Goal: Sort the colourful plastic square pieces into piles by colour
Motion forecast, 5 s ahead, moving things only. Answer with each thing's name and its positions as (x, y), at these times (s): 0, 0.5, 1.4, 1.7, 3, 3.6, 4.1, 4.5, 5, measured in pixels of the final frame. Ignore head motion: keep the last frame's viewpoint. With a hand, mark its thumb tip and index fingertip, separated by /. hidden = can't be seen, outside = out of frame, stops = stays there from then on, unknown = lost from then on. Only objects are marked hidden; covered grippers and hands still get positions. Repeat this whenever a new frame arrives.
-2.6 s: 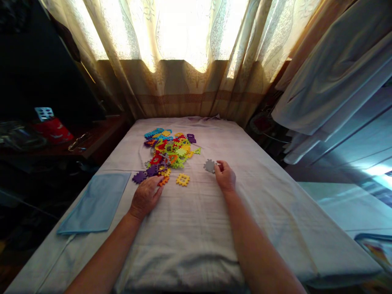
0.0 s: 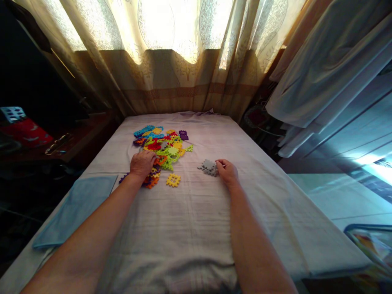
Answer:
grey gear piece: (164, 145) (164, 145) (164, 145) (164, 145) (198, 150) (211, 161) stops
left hand: (154, 158)/(154, 158) (167, 166)/(168, 164) (169, 182)/(170, 179) (166, 183)/(166, 178) (123, 166)/(128, 164) (119, 167)/(124, 165) stops
right hand: (217, 162)/(214, 163) (204, 163)/(201, 164) (206, 168)/(204, 164) (209, 163)/(207, 161) (203, 148)/(203, 147) (220, 157)/(220, 158) (139, 164)/(134, 162) (148, 165)/(147, 166) (142, 165)/(137, 164)

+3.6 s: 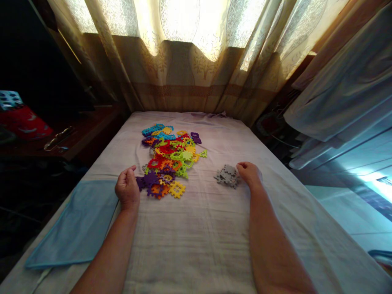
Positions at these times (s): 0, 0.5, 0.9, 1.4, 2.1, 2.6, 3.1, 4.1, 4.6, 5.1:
grey cut-out piece: hidden hidden (148, 168) (147, 167) (208, 157) (222, 173) (224, 172) hidden hidden hidden
grey cut-out square piece: hidden hidden hidden hidden hidden hidden hidden (207, 159) (226, 172) (226, 172)
left hand: (130, 171)/(134, 168) (127, 171)/(133, 168) (127, 170)/(134, 168) (128, 170)/(135, 168) (129, 170)/(135, 167) (130, 170)/(135, 167) (129, 170)/(135, 167) (130, 170)/(135, 167) (175, 188)/(174, 175) (164, 172)/(169, 171)
right hand: (238, 166)/(236, 166) (152, 168)/(145, 165) (161, 169)/(158, 170) (153, 168)/(147, 166) (214, 158)/(212, 157) (227, 173)/(223, 171) (157, 157)/(158, 157) (212, 154)/(209, 155) (236, 159)/(232, 159) (246, 158)/(242, 157)

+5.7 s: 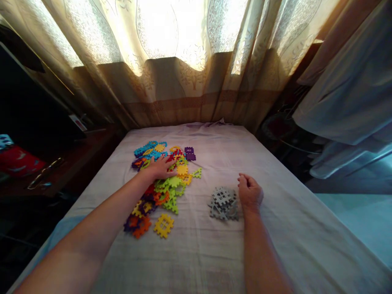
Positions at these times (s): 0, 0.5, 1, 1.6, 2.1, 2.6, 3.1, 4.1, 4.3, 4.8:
grey gear piece: hidden (168, 175) (168, 175) (169, 173) (169, 170) (212, 183) (213, 189) (213, 189) (213, 189) hidden
grey cut-out square piece: hidden hidden hidden hidden hidden (161, 169) (161, 169) (161, 170) (168, 170) (219, 182)
left hand: (177, 174)/(176, 162) (147, 181)/(148, 173) (165, 180)/(168, 174) (168, 180)/(167, 180) (167, 175)/(165, 176) (204, 180)/(205, 181) (204, 186)/(206, 183) (165, 176)/(162, 160) (173, 178)/(171, 164) (222, 190)/(221, 177)

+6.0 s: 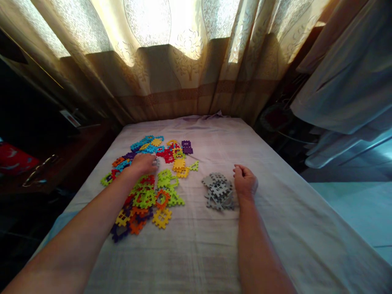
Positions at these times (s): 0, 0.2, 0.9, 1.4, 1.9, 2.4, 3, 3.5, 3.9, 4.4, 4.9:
grey window square piece: (155, 163) (176, 159) (217, 182) (217, 182) (217, 182) (217, 182) (217, 182) (217, 182) (217, 182) hidden hidden
grey window square piece: hidden hidden hidden hidden hidden hidden (163, 194) (163, 194) (161, 195) (210, 182) (210, 191)
orange ring gear piece: (162, 199) (162, 199) (162, 199) (162, 199) (162, 199) (162, 199) (165, 211) (165, 227) stops
left hand: (155, 167)/(156, 161) (176, 166)/(175, 159) (206, 171)/(204, 162) (176, 163)/(174, 156) (145, 202)/(136, 186) (155, 200)/(153, 186) (133, 207)/(136, 198) stops
right hand: (237, 167)/(234, 166) (237, 166)/(234, 166) (237, 167)/(233, 166) (237, 167)/(233, 166) (237, 167)/(234, 166) (230, 176)/(228, 169) (163, 221)/(162, 213) (159, 204)/(157, 193) (162, 195)/(161, 191) (214, 176)/(215, 173) (221, 178)/(219, 174)

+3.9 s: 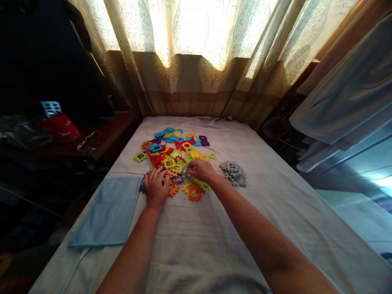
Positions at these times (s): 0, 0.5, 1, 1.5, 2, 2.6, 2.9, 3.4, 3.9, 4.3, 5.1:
grey window square piece: (187, 172) (230, 164) (232, 169) (232, 169) (232, 169) hidden hidden hidden hidden hidden hidden
pile of grey pieces: (233, 174) (233, 174) (233, 174) (233, 174) (233, 174) (228, 170) (233, 163) (241, 145) (243, 137) stops
left hand: (167, 176)/(168, 171) (167, 176)/(169, 171) (167, 176)/(169, 172) (167, 176)/(169, 172) (167, 176)/(169, 171) (167, 176)/(168, 171) (167, 176)/(168, 172) (166, 178)/(166, 174) (166, 180)/(166, 176) (170, 181)/(167, 173) (169, 184)/(162, 172)
right hand: (189, 171)/(187, 169) (233, 160)/(232, 159) (239, 161)/(236, 159) (187, 176)/(187, 177) (198, 170)/(196, 172) (222, 175)/(223, 166) (222, 170)/(221, 164) (232, 147)/(233, 144) (235, 136)/(237, 135) (236, 143)/(249, 136) (238, 138)/(248, 133)

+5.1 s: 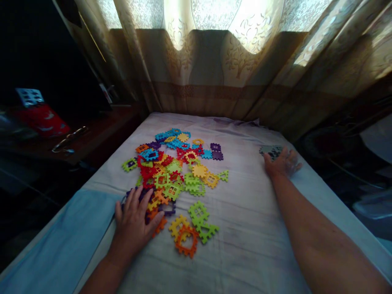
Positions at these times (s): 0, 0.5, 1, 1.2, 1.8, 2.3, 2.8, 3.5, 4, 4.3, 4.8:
orange ring gear piece: (186, 241) (186, 241) (187, 241) (188, 235) (195, 227) (229, 221) (191, 227) stops
lime green triangle piece: (207, 232) (207, 232) (207, 232) (207, 232) (207, 232) (207, 232) (207, 232) (248, 201) (245, 208) (251, 207) (251, 207)
lime green square piece: (198, 213) (198, 213) (198, 213) (198, 210) (203, 209) (206, 213) (206, 213) (206, 213) (206, 213) (206, 213) (235, 194)
left hand: (157, 211)/(150, 191) (164, 208)/(155, 188) (150, 197)/(150, 184) (156, 219)/(144, 195) (177, 215)/(166, 190) (172, 207)/(168, 191) (168, 205)/(169, 190) (174, 212)/(177, 196) (184, 232)/(189, 223) (185, 231)/(183, 222) (185, 230)/(183, 220)
right hand: (266, 154)/(283, 148) (240, 182)/(250, 171) (183, 245)/(186, 222) (188, 239)/(187, 224) (194, 229)/(191, 219) (236, 212)/(230, 202) (214, 221)/(217, 207) (241, 201)/(246, 193) (235, 200)/(234, 193) (208, 221)/(210, 196) (228, 198)/(239, 190)

